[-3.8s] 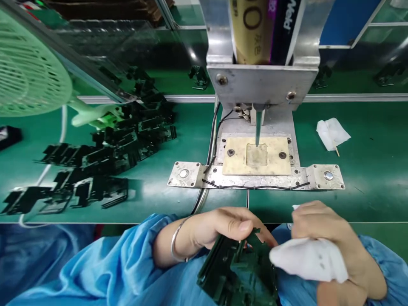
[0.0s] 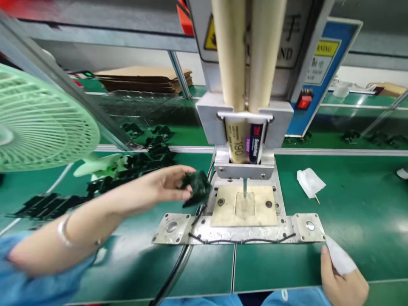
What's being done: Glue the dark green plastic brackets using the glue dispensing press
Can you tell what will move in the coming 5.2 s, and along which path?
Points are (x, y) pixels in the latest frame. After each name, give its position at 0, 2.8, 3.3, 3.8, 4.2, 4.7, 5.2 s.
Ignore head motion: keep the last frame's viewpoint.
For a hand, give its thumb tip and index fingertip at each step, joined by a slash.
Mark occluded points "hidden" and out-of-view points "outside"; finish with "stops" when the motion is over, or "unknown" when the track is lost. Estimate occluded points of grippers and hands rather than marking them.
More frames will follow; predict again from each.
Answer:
white wiping cloth: (339, 257) hidden hidden (330, 224) stops
dark green plastic bracket: (196, 188) hidden hidden (245, 204) stops
left hand: (195, 194)/(199, 173) (193, 220)/(194, 209) (187, 221)/(192, 211) (177, 218)/(180, 209) (178, 217)/(178, 210) (176, 216)/(180, 211) (202, 208)/(198, 189)

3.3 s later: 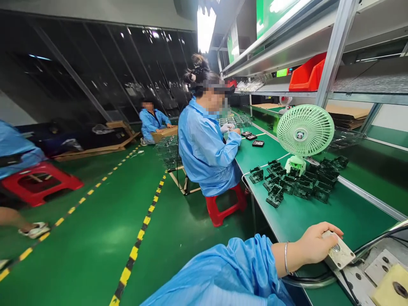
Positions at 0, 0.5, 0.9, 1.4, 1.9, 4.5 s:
left hand: (338, 242)/(342, 238) (341, 234)/(337, 227) (344, 235)/(337, 227) (340, 231)/(337, 228) (404, 266)/(384, 235) outside/(394, 197)

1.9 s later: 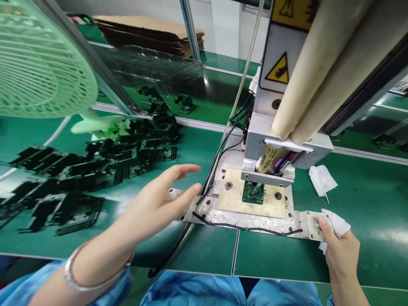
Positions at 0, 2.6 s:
white wiping cloth: (336, 225) (326, 220)
left hand: (211, 189)/(206, 168) (216, 136)/(212, 125)
right hand: (319, 218)/(323, 217) (314, 215)/(313, 212)

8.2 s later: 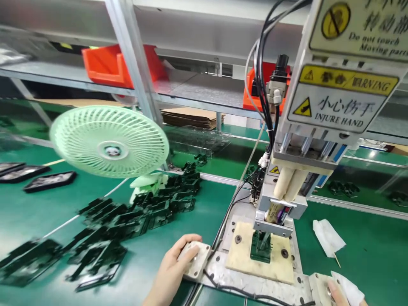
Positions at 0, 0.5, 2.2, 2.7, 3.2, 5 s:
white wiping cloth: hidden (350, 294) hidden outside outside hidden
dark green plastic bracket: (261, 247) (261, 247) (238, 279) outside outside hidden
left hand: (199, 243)/(199, 241) (198, 244)/(195, 239) outside/(232, 248) outside/(249, 277) outside/(253, 280) (220, 160)/(215, 156)

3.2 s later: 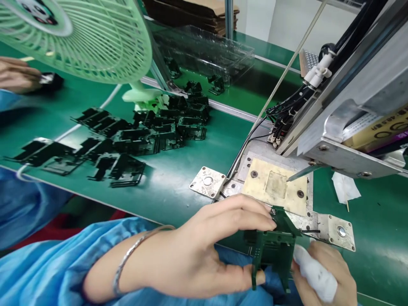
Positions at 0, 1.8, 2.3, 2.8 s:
white wiping cloth: (316, 274) hidden hidden (355, 264)
dark green plastic bracket: hidden hidden (230, 110) (263, 203)
left hand: (261, 279)/(285, 232) (229, 82)/(222, 76) (242, 125)/(233, 107) (273, 209)/(267, 185)

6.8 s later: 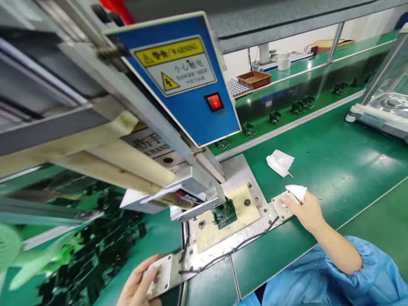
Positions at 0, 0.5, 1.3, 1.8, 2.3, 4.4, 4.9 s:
white wiping cloth: (296, 193) (304, 193) (307, 191) (305, 191) (308, 192) hidden hidden
dark green plastic bracket: (224, 213) (224, 213) (224, 213) (222, 214) (210, 265) hidden hidden
left hand: (160, 262)/(157, 259) (161, 264)/(160, 258) (167, 258)/(159, 247) (221, 226)/(216, 208) (206, 269)/(204, 249) (135, 185)/(128, 188) (140, 188)/(137, 189)
right hand: (283, 197)/(285, 189) (287, 197)/(294, 188) (291, 195)/(299, 187) (290, 196)/(297, 188) (292, 194)/(301, 193) unknown

